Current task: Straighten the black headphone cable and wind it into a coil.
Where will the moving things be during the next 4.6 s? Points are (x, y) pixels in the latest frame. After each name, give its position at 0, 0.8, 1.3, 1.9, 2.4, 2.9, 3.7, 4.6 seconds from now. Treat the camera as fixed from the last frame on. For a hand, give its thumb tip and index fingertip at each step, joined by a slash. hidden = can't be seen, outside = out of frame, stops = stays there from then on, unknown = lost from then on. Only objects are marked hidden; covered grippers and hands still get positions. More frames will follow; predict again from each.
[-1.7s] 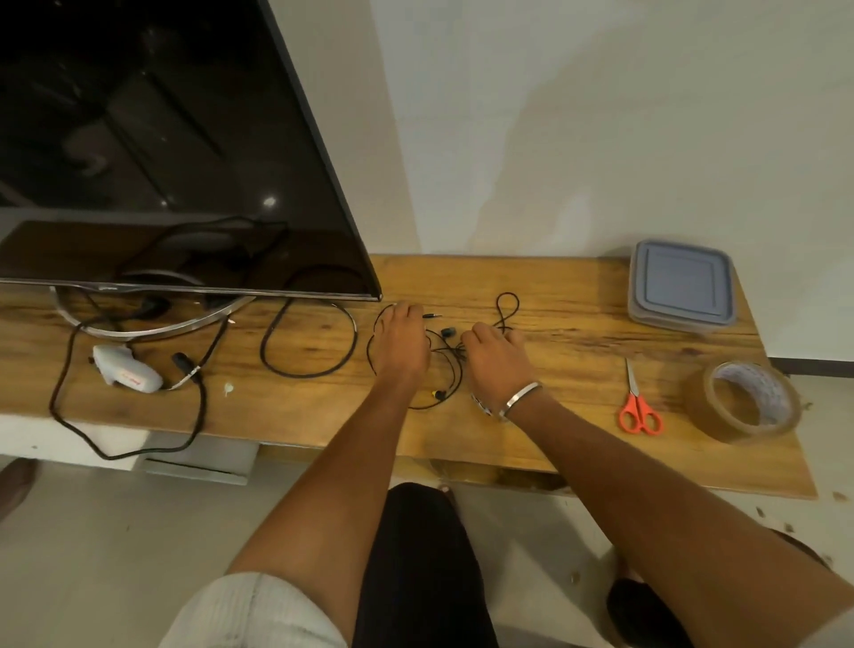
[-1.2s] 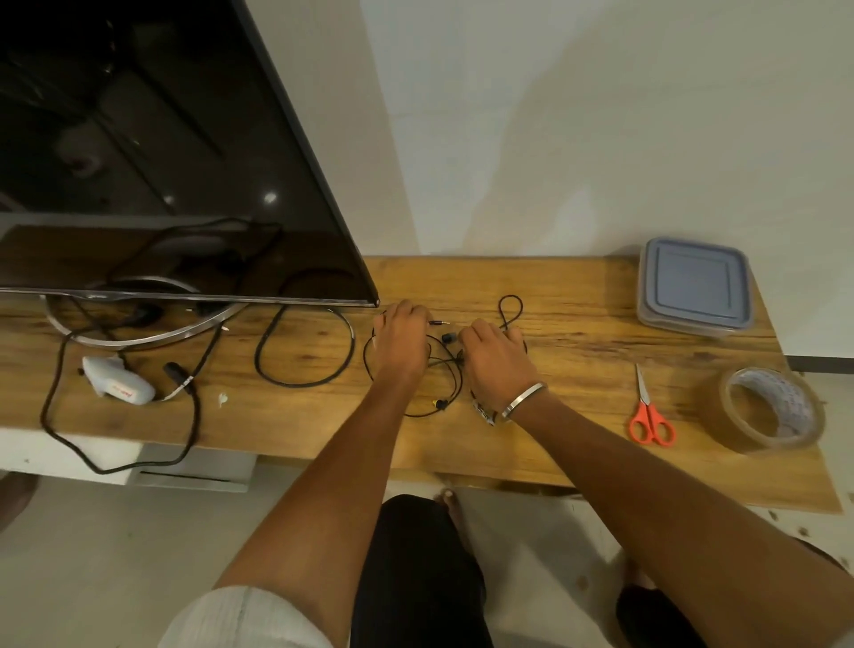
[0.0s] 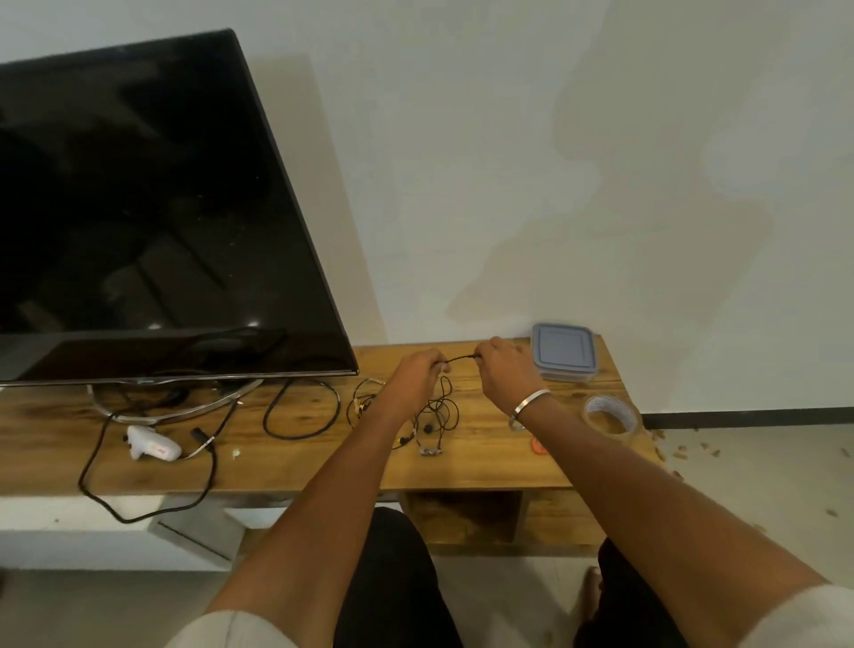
black headphone cable: (442, 398) (424, 407) (443, 397) (447, 388) (467, 356) (447, 400) (441, 407) (447, 380)
left hand: (441, 361)/(447, 371) (445, 345)/(449, 353) (458, 349)/(461, 357) (455, 351)/(459, 361) (451, 359)/(455, 369) (453, 359)/(461, 368) (458, 360)/(464, 370) (447, 355)/(452, 366)
right hand: (484, 358)/(476, 350) (513, 343)/(498, 336) (488, 347)/(472, 343) (474, 357)/(471, 345) (504, 356)/(486, 349) (468, 364)/(460, 359) (467, 365)/(462, 357) (472, 363)/(471, 323)

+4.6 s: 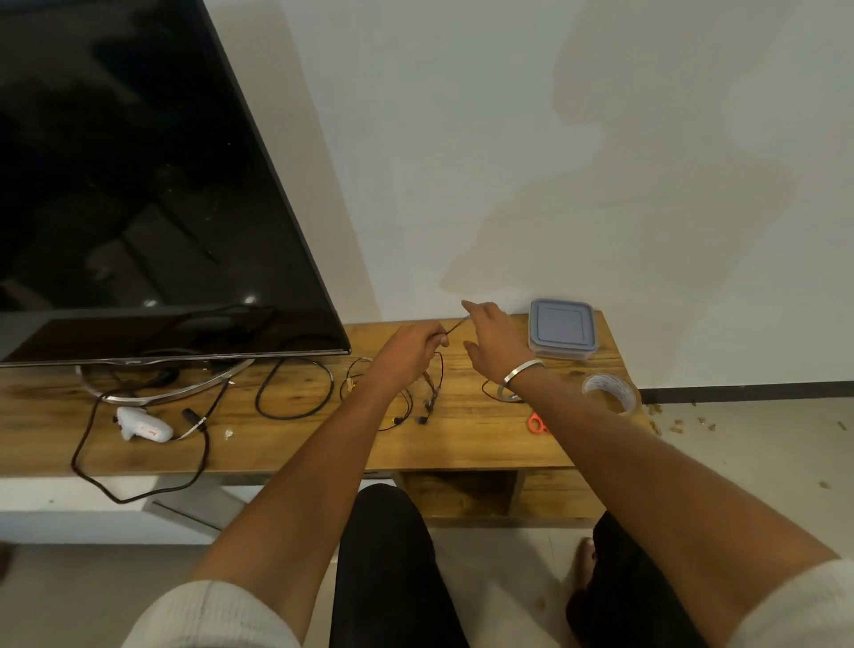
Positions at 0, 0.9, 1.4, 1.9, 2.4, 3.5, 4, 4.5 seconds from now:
black headphone cable: (440, 361) (461, 326) (439, 366) (460, 324) (442, 370) (441, 371) (460, 333) (449, 349)
right hand: (467, 343)/(466, 301) (516, 324)/(494, 313) (462, 330)/(453, 332) (506, 313)/(492, 311) (452, 335)/(451, 336) (449, 343)/(448, 343) (489, 315)/(482, 318) (456, 335)/(456, 338)

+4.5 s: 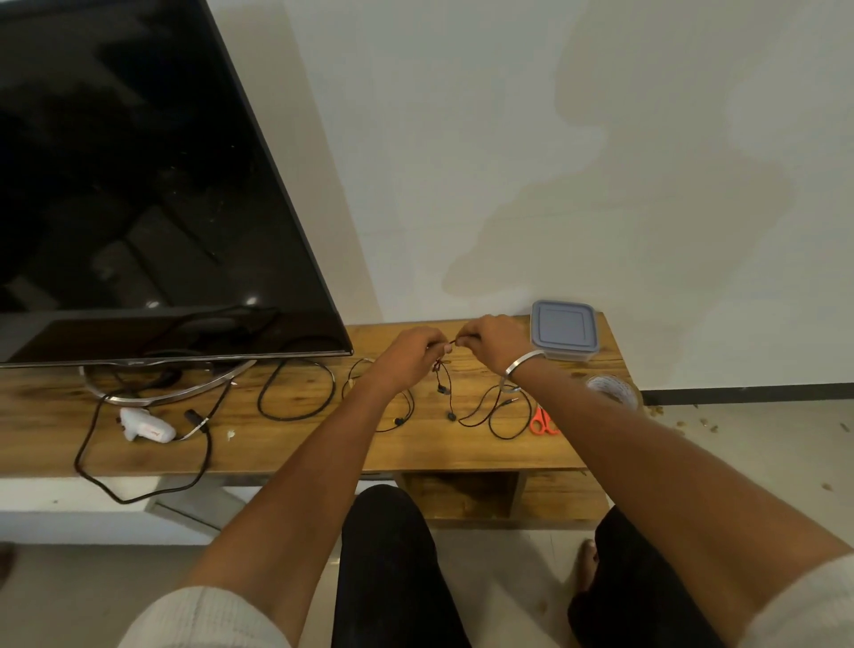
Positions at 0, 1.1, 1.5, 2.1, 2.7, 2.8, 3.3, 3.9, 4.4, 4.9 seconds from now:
black headphone cable: (451, 350) (467, 341) (461, 342) (468, 374) (471, 370) (474, 372) (450, 359) (451, 357) (449, 360) (464, 371)
left hand: (446, 343)/(447, 351) (413, 330)/(418, 344) (392, 325)/(407, 331) (416, 329)/(427, 340) (402, 327)/(414, 337) (400, 327)/(413, 337) (419, 325)/(426, 340) (445, 355)/(435, 336) (443, 352)/(447, 334) (445, 369)/(457, 345)
right hand: (458, 336)/(458, 339) (502, 338)/(496, 347) (492, 348)/(490, 357) (451, 363)/(440, 320) (464, 368)/(436, 343) (462, 368)/(439, 343) (447, 362)/(443, 353) (447, 355)/(458, 355) (452, 361)/(458, 351) (463, 349)/(467, 343)

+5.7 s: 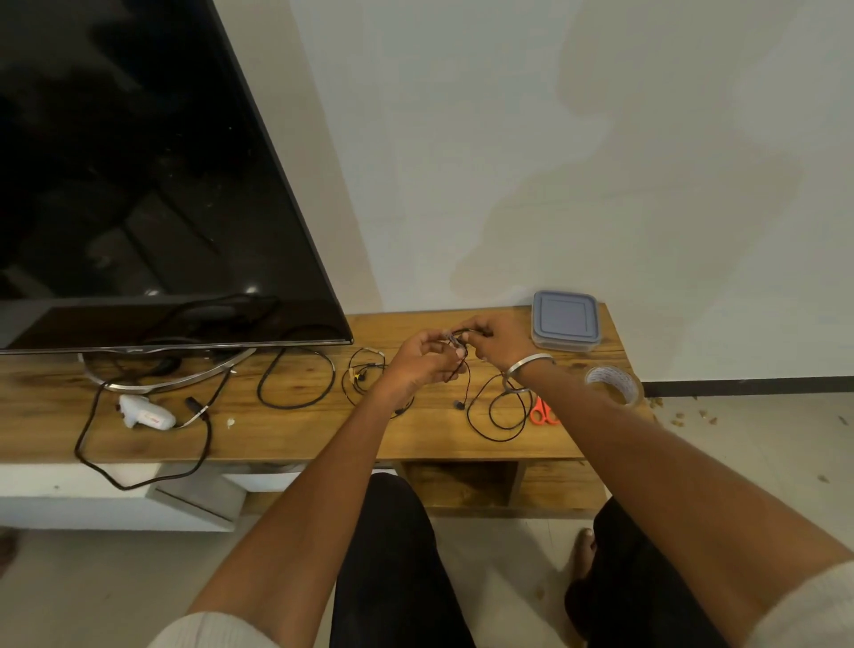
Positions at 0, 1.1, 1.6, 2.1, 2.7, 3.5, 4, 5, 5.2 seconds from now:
black headphone cable: (464, 358) (450, 359) (447, 353) (463, 347) (463, 343) (463, 352) (466, 338) (469, 355) (470, 354)
left hand: (462, 353)/(452, 338) (450, 376)/(443, 345) (449, 371)/(439, 364) (409, 372)/(381, 318) (401, 384)/(392, 356) (456, 344)/(451, 344) (451, 344)/(453, 343) (462, 339)/(464, 331) (461, 335)/(462, 331)
right hand: (465, 335)/(452, 332) (459, 345)/(453, 341) (464, 334)/(453, 332) (490, 331)/(477, 331) (497, 325)/(481, 323) (483, 328)/(468, 326) (494, 327)/(481, 319) (475, 338)/(468, 330) (475, 334)/(469, 327)

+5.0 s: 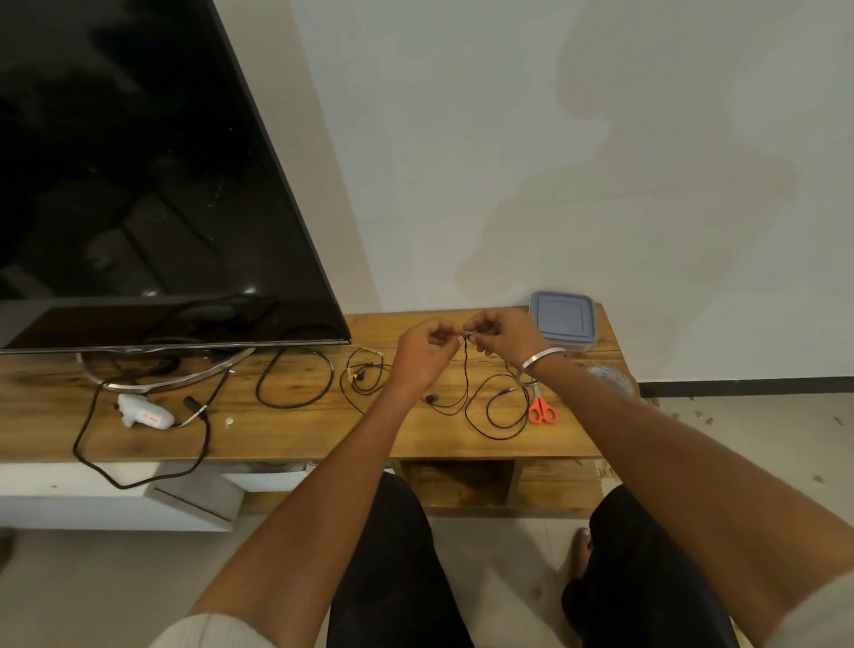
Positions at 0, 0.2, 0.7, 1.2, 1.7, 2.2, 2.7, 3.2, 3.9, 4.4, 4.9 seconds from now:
left hand: (459, 338)/(461, 331) (458, 334)/(459, 330) (464, 346)/(469, 342) (464, 341)/(463, 343) (453, 335)/(453, 335) (454, 341)/(454, 340) (450, 343)/(446, 339) (440, 335)/(439, 328) (435, 333)/(434, 325) (428, 331)/(429, 324) (430, 337)/(431, 334)
right hand: (472, 337)/(465, 330) (472, 333)/(466, 326) (469, 333)/(463, 326) (468, 337)/(460, 331) (463, 342)/(463, 334) (462, 339)/(464, 340) (466, 342)/(464, 341) (470, 329)/(462, 331) (480, 322)/(471, 315) (474, 340)/(475, 339) (486, 339)/(487, 342)

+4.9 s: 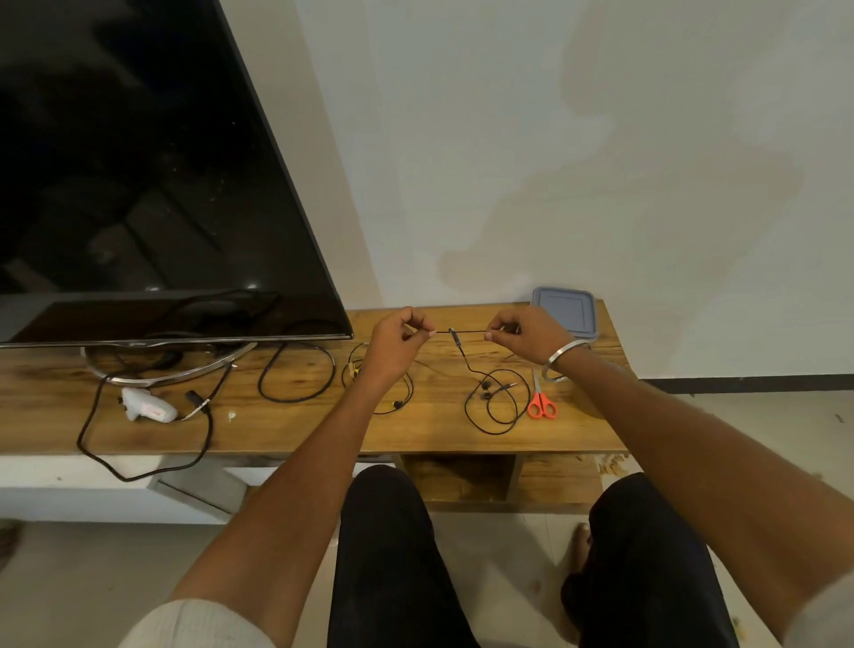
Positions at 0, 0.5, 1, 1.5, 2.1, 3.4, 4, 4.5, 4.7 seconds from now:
black headphone cable: (467, 362) (461, 362) (459, 364) (460, 359) (469, 326) (481, 355) (494, 376) stops
left hand: (431, 331)/(432, 328) (422, 325)/(423, 326) (427, 315)/(437, 319) (439, 315)/(447, 321) (450, 333)/(457, 350) (454, 328)/(460, 347) (458, 334)/(464, 352) stops
right hand: (487, 333)/(488, 337) (492, 329)/(495, 333) (456, 361)/(450, 364) (464, 335)/(474, 312) (484, 314)/(480, 320) (476, 343)/(468, 319) (472, 337)/(468, 340) (463, 343)/(454, 332) (464, 337)/(458, 340)

